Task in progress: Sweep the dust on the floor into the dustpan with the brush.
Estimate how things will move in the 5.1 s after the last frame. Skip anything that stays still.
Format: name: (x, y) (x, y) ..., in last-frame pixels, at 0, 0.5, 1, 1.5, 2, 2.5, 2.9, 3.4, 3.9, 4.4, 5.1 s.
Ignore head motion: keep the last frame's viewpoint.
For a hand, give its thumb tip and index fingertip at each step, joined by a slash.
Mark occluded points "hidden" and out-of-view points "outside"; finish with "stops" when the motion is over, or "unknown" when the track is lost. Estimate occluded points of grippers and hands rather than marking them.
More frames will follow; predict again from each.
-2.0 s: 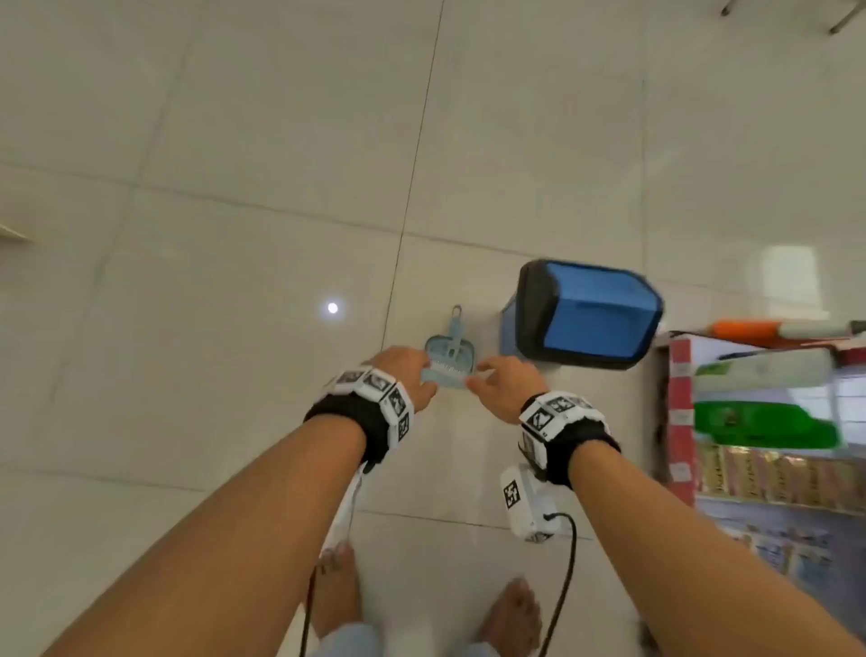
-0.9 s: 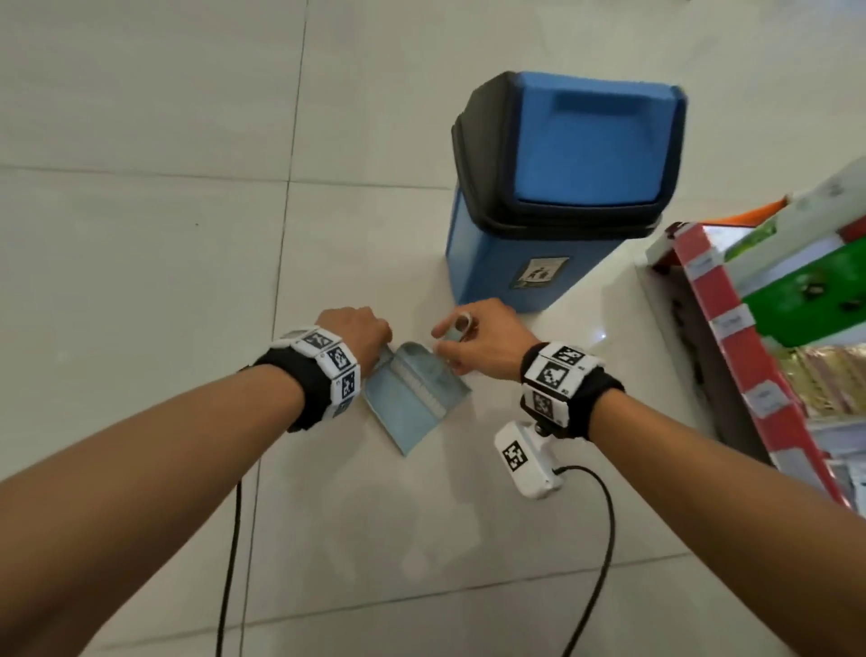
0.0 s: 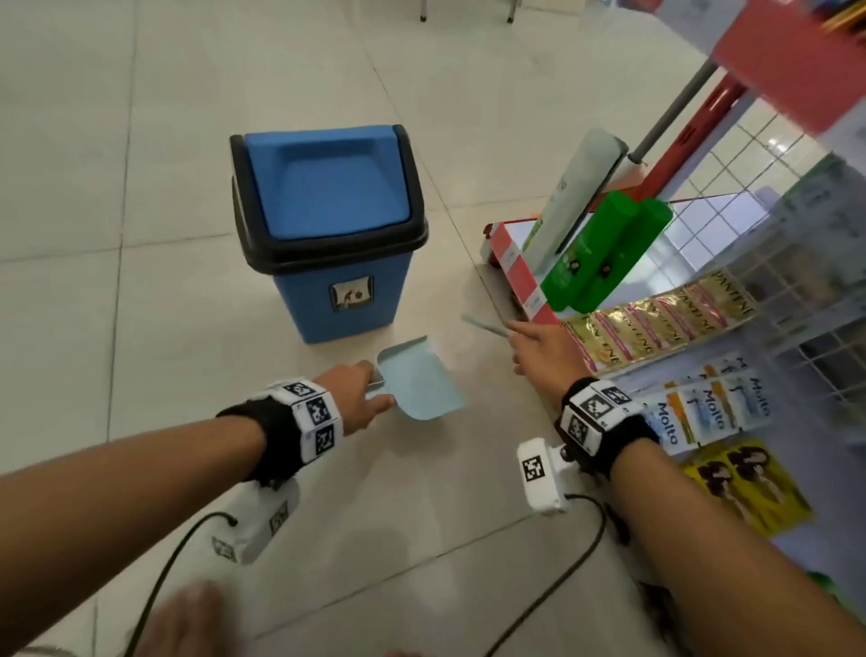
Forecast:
light blue dustpan: (418, 381) (428, 341) (424, 376) (393, 378) (399, 386) (397, 403) (379, 409) (391, 409) (397, 402) (409, 391) (434, 345)
small light blue hand brush: (489, 326) (454, 271) (483, 336) (457, 345) (443, 296) (460, 333) (434, 338) (440, 325) (486, 344) (503, 384) (484, 281)
left hand: (395, 394)/(377, 387) (415, 356)/(405, 353) (406, 395)/(399, 397) (372, 402)/(364, 400) (376, 407)/(370, 405) (371, 421)/(364, 417) (356, 427)/(345, 427) (367, 427)/(357, 422) (373, 419)/(364, 414) (386, 407)/(376, 403) (420, 360)/(412, 358)
right hand: (512, 333)/(503, 322) (469, 286)/(469, 281) (506, 355)/(491, 345) (478, 355)/(469, 354) (473, 297)/(465, 300) (499, 341)/(475, 329) (450, 344)/(443, 344) (458, 323)/(457, 336) (511, 350)/(506, 339) (522, 390)/(523, 398) (496, 311)/(495, 303)

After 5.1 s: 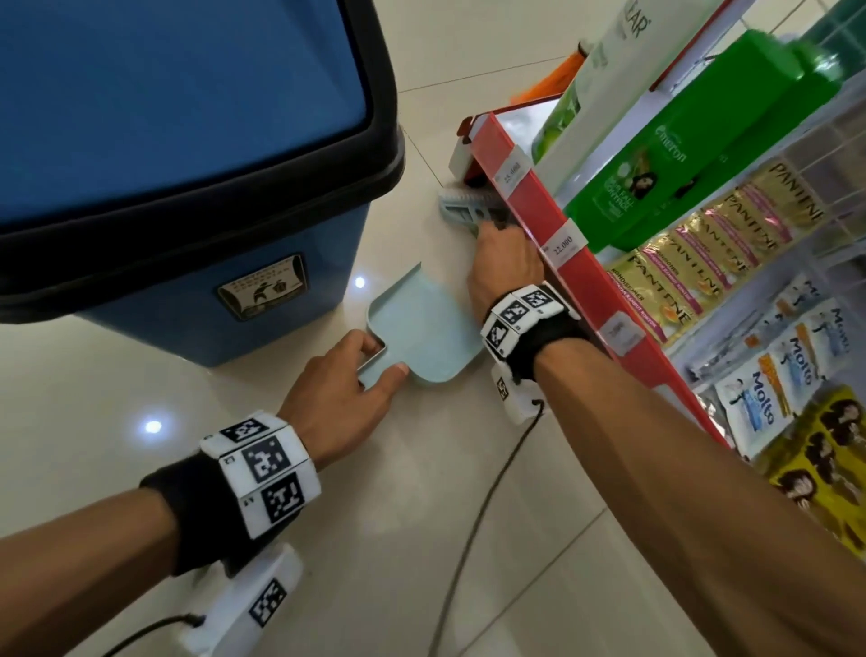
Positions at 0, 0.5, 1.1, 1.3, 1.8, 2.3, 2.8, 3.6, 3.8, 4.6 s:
light blue dustpan: (421, 328) (436, 333) (430, 367) (432, 385) (442, 396) (445, 414) (425, 480) (426, 501) (436, 485) (472, 458)
small light blue hand brush: (471, 207) (484, 249) (536, 320) (492, 248) (564, 332) (540, 344) (493, 352) (561, 406) (586, 423) (603, 395)
left hand: (405, 358)/(390, 352) (416, 364)/(399, 357) (407, 400)/(390, 392) (407, 417)/(390, 407) (416, 429)/(396, 418) (418, 444)/(397, 432) (391, 517)/(370, 503) (395, 542)/(371, 526) (404, 526)/(380, 506) (442, 495)/(420, 482)
right hand: (491, 250)/(486, 237) (521, 258)/(517, 272) (567, 318)/(571, 339) (535, 259)/(527, 271) (588, 351)/(598, 367) (575, 356)/(573, 356) (543, 353)/(521, 342) (622, 418)/(586, 405) (640, 437)/(613, 414) (651, 411)/(641, 418)

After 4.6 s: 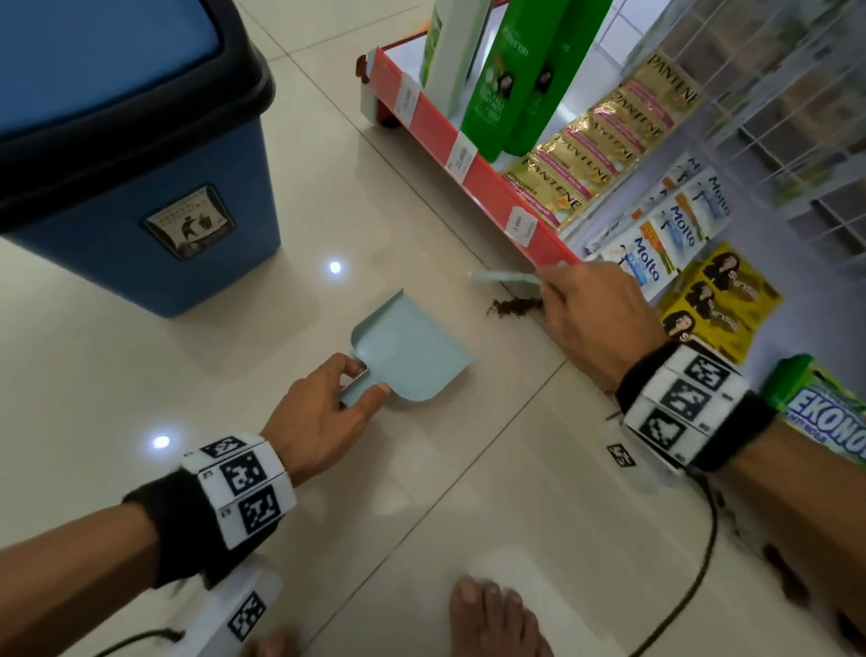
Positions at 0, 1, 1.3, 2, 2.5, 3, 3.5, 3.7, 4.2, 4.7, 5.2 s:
light blue dustpan: (407, 350) (423, 395) (413, 412) (444, 369) (467, 374) (459, 384) (469, 398) (460, 410) (469, 413) (485, 417) (487, 428)
small light blue hand brush: (507, 278) (428, 281) (533, 341) (552, 327) (521, 297) (500, 289) (570, 368) (492, 321) (556, 342) (635, 413) (588, 383)
left hand: (384, 380)/(368, 377) (403, 431)/(392, 424) (392, 445)/(381, 443) (420, 399)/(408, 395) (444, 403)/(429, 400) (432, 415)/(415, 410) (441, 426)/(422, 420) (432, 436)/(414, 434) (438, 441)/(421, 441) (456, 440)/(437, 441) (457, 454)/(439, 449)
right hand: (543, 281)/(543, 292) (478, 288)/(458, 278) (580, 342)/(558, 331) (583, 347)/(582, 362) (555, 341)/(547, 333) (546, 325)/(528, 297) (626, 396)/(598, 367) (546, 345)/(523, 320) (602, 385)/(585, 360) (681, 456)/(673, 473) (640, 423)/(619, 414)

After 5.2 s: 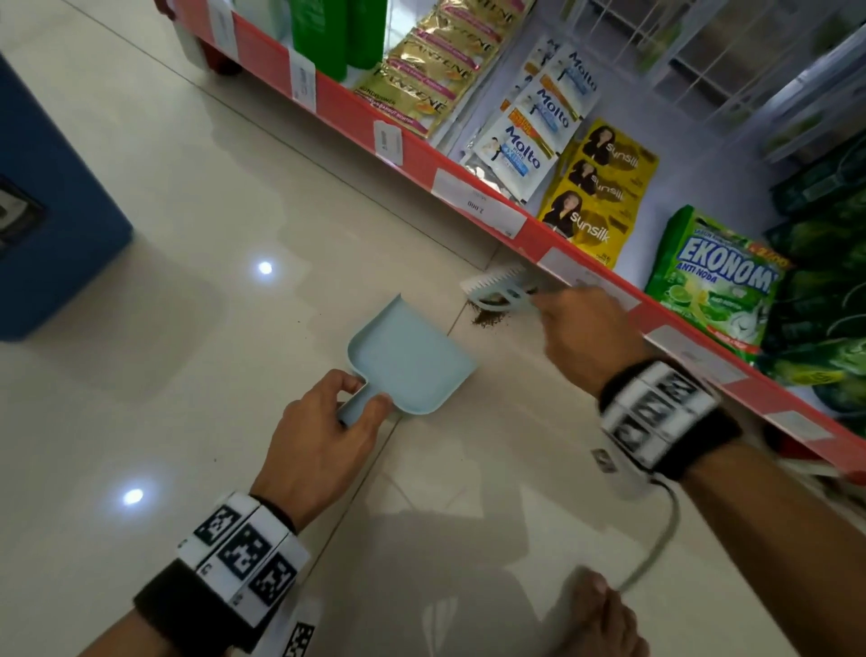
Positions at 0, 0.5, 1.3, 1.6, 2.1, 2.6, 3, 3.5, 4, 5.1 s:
light blue dustpan: (407, 359) (395, 389) (351, 434) (346, 429) (358, 437) (389, 463) (370, 413) (431, 377) (462, 351) (498, 345)
small light blue hand brush: (499, 290) (376, 253) (297, 293) (309, 298) (250, 290) (464, 326) (422, 323) (492, 297) (569, 316) (607, 350)
left hand: (382, 392)/(365, 394) (372, 425)/(359, 434) (330, 484)/(318, 486) (324, 478)/(314, 480) (338, 486)/(328, 487) (364, 507)/(349, 509) (345, 454)/(331, 460) (402, 412)/(387, 414) (438, 381)/(423, 383) (469, 372)/(450, 377)
right hand: (554, 312)/(536, 311) (422, 256)/(398, 240) (326, 289)/(311, 283) (344, 307)/(312, 310) (271, 293)/(262, 292) (490, 329)/(468, 323) (449, 332)/(432, 321) (531, 309)/(516, 283) (594, 347)/(593, 335) (638, 356)/(629, 358)

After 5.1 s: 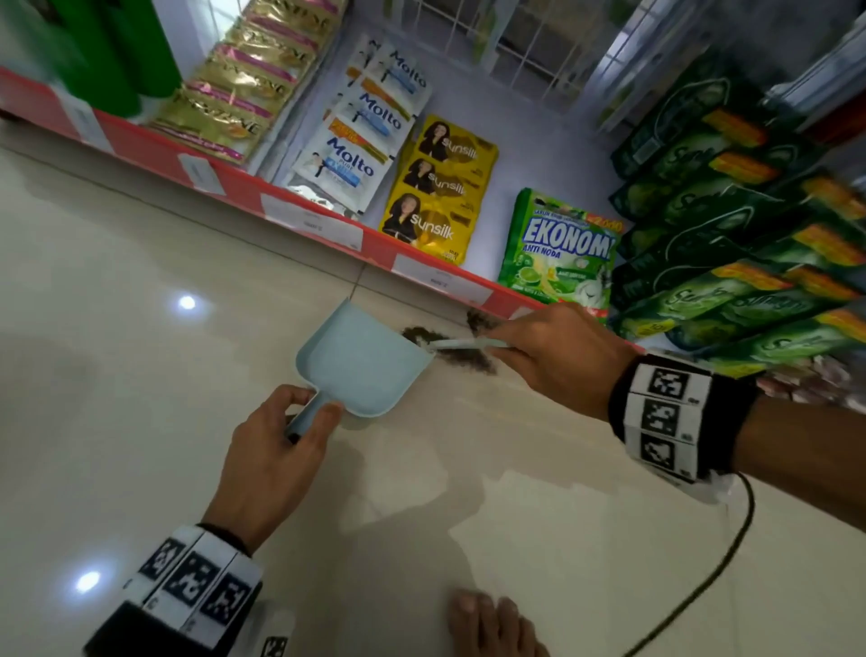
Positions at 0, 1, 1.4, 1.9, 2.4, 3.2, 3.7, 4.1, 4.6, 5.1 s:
light blue dustpan: (361, 360) (437, 418) (444, 425) (477, 434) (481, 439) (477, 436) (466, 434) (461, 437) (444, 431) (426, 427)
small light blue hand brush: (464, 344) (539, 350) (590, 369) (622, 388) (579, 388) (636, 388) (647, 393) (556, 397) (521, 390) (557, 356)
left hand: (333, 395)/(319, 403) (407, 457)/(393, 460) (415, 464)/(399, 462) (448, 466)/(430, 462) (452, 471)/(433, 465) (449, 470)/(429, 461) (437, 469)/(418, 461) (434, 470)/(413, 464) (418, 466)/(398, 460) (396, 462)/(379, 460)
right hand: (489, 345)/(488, 346) (560, 377)/(554, 367) (599, 386)/(596, 374) (630, 396)/(626, 391) (599, 409)/(593, 402) (643, 401)/(630, 383) (660, 411)/(647, 398) (575, 414)/(561, 416) (537, 420)/(528, 403) (562, 376)/(559, 365)

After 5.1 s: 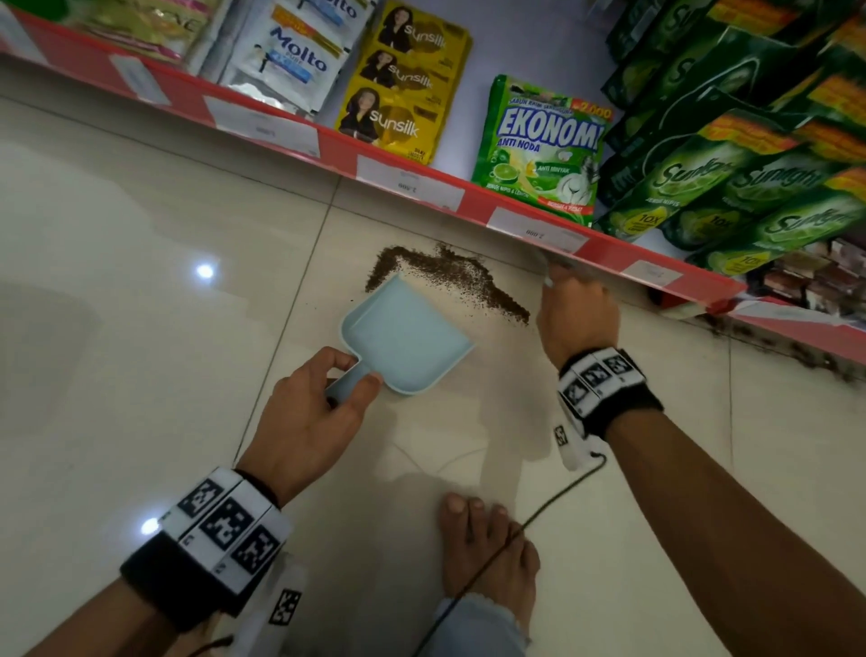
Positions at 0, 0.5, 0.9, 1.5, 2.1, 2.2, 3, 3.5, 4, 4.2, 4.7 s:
light blue dustpan: (403, 337) (366, 333) (352, 339) (328, 342) (291, 344) (279, 344) (259, 346) (259, 357) (253, 396) (244, 412) (296, 363)
small light blue hand brush: (547, 265) (509, 244) (428, 224) (409, 207) (344, 188) (316, 193) (365, 262) (317, 239) (227, 278) (330, 300) (382, 217)
left hand: (374, 372)/(357, 371) (339, 368)/(322, 370) (319, 377)/(301, 378) (292, 381)/(278, 383) (260, 385)/(248, 388) (248, 387)/(237, 389) (228, 393)/(220, 398) (228, 404)/(220, 407) (218, 443)/(215, 449) (209, 460)/(208, 466) (264, 407)/(256, 413)
right hand: (552, 286)/(550, 275) (537, 272)/(521, 249) (459, 251)/(440, 240) (434, 235)/(421, 227) (379, 219)/(364, 204) (356, 225)/(338, 217) (408, 241)/(374, 247) (381, 242)/(335, 247) (297, 259)/(254, 261) (412, 283)/(354, 288) (440, 241)/(407, 219)

